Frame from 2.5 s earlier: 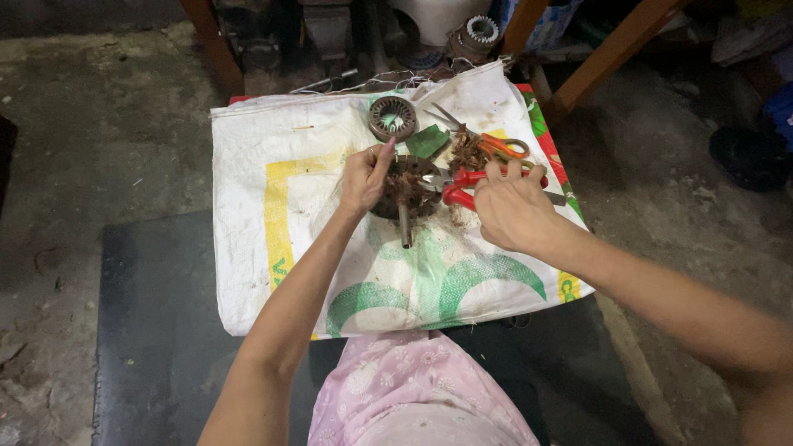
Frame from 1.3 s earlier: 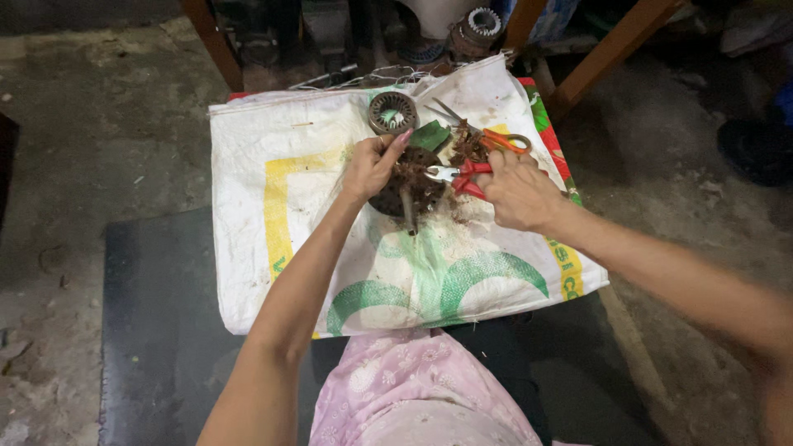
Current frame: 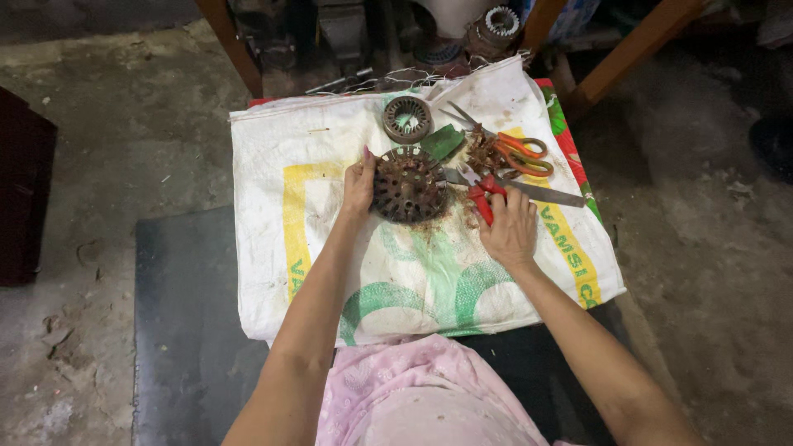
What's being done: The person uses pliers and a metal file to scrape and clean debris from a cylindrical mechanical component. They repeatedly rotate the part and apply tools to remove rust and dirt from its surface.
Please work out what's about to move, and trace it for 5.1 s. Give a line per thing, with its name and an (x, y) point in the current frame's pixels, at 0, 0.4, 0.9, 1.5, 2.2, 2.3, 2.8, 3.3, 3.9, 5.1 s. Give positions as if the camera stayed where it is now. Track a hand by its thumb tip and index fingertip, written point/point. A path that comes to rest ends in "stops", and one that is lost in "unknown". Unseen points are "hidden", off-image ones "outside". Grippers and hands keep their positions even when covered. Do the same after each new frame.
rusty motor stator with shaft: (408, 186) (407, 188) (413, 188) (414, 184) (410, 190) (410, 189) (414, 188) (431, 177) stops
left hand: (366, 150)/(390, 168) (366, 152)/(387, 170) (373, 156)/(391, 170) (377, 151)/(386, 175) (374, 156)/(386, 176) (373, 154)/(386, 173) (375, 148)/(388, 173) (424, 137)/(422, 148) (422, 118)/(416, 151) (427, 122)/(423, 141)
right hand: (479, 216)/(493, 201) (479, 220)/(492, 203) (481, 217)/(495, 202) (481, 217)/(487, 203) (500, 216)/(501, 200) (491, 206)/(496, 194) (493, 218)/(505, 203) (491, 215)/(506, 203) (490, 224)/(496, 202) (482, 231)/(485, 195)

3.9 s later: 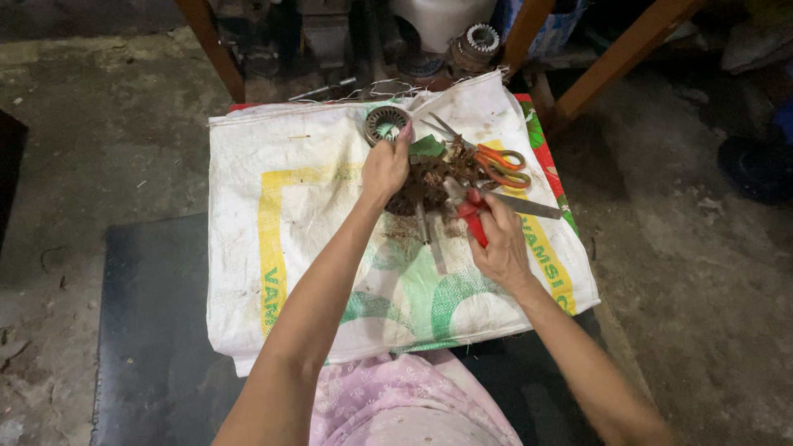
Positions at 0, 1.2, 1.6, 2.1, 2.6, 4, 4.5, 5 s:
left hand: (405, 129)/(399, 161) (410, 132)/(406, 151) (415, 138)/(399, 164) (410, 132)/(399, 155) (407, 137)/(401, 166) (408, 139)/(401, 170) (409, 139)/(401, 166) (414, 145)/(406, 173)
right hand: (472, 233)/(478, 211) (464, 241)/(466, 204) (489, 225)/(478, 212) (480, 225)/(482, 202) (508, 230)/(494, 199) (504, 227)/(489, 221) (498, 219)/(485, 226) (480, 214)/(479, 224)

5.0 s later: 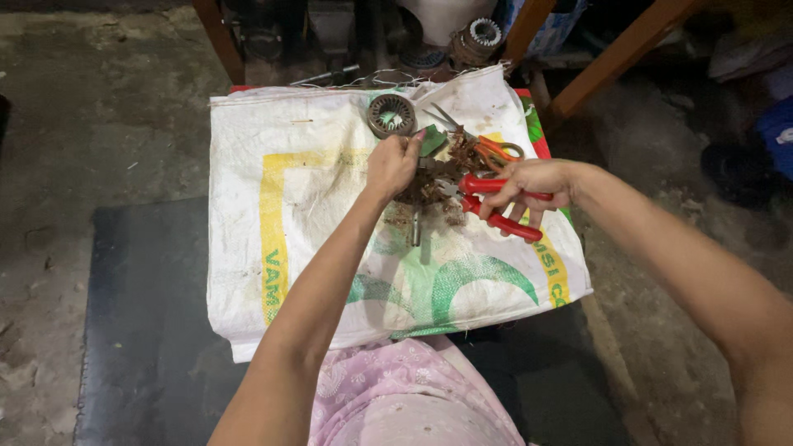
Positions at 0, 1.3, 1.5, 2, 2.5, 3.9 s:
red-handled pliers: (481, 197) (479, 216) (477, 215) (474, 209) stops
left hand: (423, 134)/(413, 162) (443, 147)/(415, 170) (440, 141)/(412, 167) (430, 138)/(410, 156) (429, 126)/(404, 153) (433, 132)/(408, 153)
right hand: (487, 203)/(485, 213) (488, 253)/(486, 244) (489, 251)/(486, 243) (488, 243)/(486, 234) (484, 234)/(495, 230) (483, 242)/(482, 234)

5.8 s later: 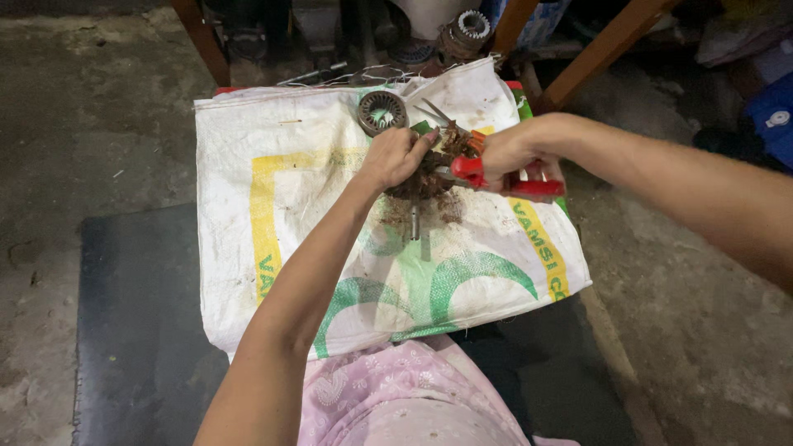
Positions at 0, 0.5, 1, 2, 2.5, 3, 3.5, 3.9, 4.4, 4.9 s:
left hand: (435, 135)/(411, 156) (442, 140)/(415, 161) (443, 141)/(415, 163) (439, 140)/(410, 161) (432, 141)/(410, 159) (427, 135)/(407, 153) (420, 130)/(396, 150) (419, 135)/(409, 148) (420, 138)/(413, 150) (427, 139)/(411, 160)
right hand: (500, 192)/(507, 187) (489, 194)/(501, 188) (485, 189)/(485, 180) (489, 194)/(494, 195) (474, 216)/(493, 206) (482, 213)/(497, 202) (480, 208)/(487, 194) (480, 208)/(494, 212) (472, 199)/(489, 193) (467, 190)/(488, 179)

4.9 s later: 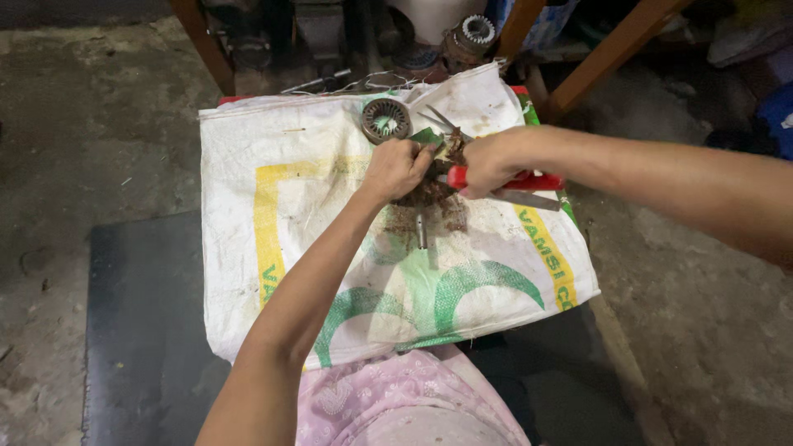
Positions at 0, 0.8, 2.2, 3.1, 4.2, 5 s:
red-handled pliers: (477, 180) (483, 186) (475, 190) (487, 196) (487, 184) (483, 195)
left hand: (434, 147)/(418, 167) (423, 147)/(425, 149) (422, 134)/(402, 156) (420, 142)/(411, 159) (431, 149)/(415, 164) (440, 146)/(427, 159)
right hand: (474, 199)/(496, 188) (485, 207)/(497, 206) (483, 209)/(482, 189) (485, 218)/(506, 218) (481, 200)/(501, 201) (493, 226)/(503, 208)

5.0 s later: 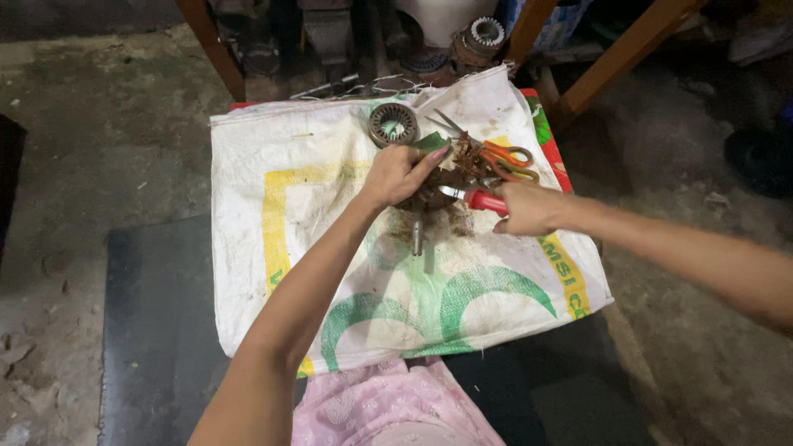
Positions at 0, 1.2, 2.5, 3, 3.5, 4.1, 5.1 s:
rusty motor stator with shaft: (423, 193) (417, 186) (416, 192) (418, 193) (418, 193) (409, 185) (412, 182)
red-handled pliers: (486, 201) (463, 215) (484, 201) (478, 184) (483, 192) (465, 194) (452, 228)
left hand: (441, 153)/(429, 165) (421, 139)/(412, 161) (423, 147)/(416, 166) (426, 150)/(425, 161) (428, 154)/(421, 165) (404, 139)/(406, 149) (399, 136)/(395, 158)
right hand: (496, 233)/(506, 214) (473, 237)/(475, 221) (499, 229)/(499, 229) (488, 201)/(495, 187) (481, 211)/(488, 211) (466, 216)/(468, 191) (447, 242)/(458, 237)

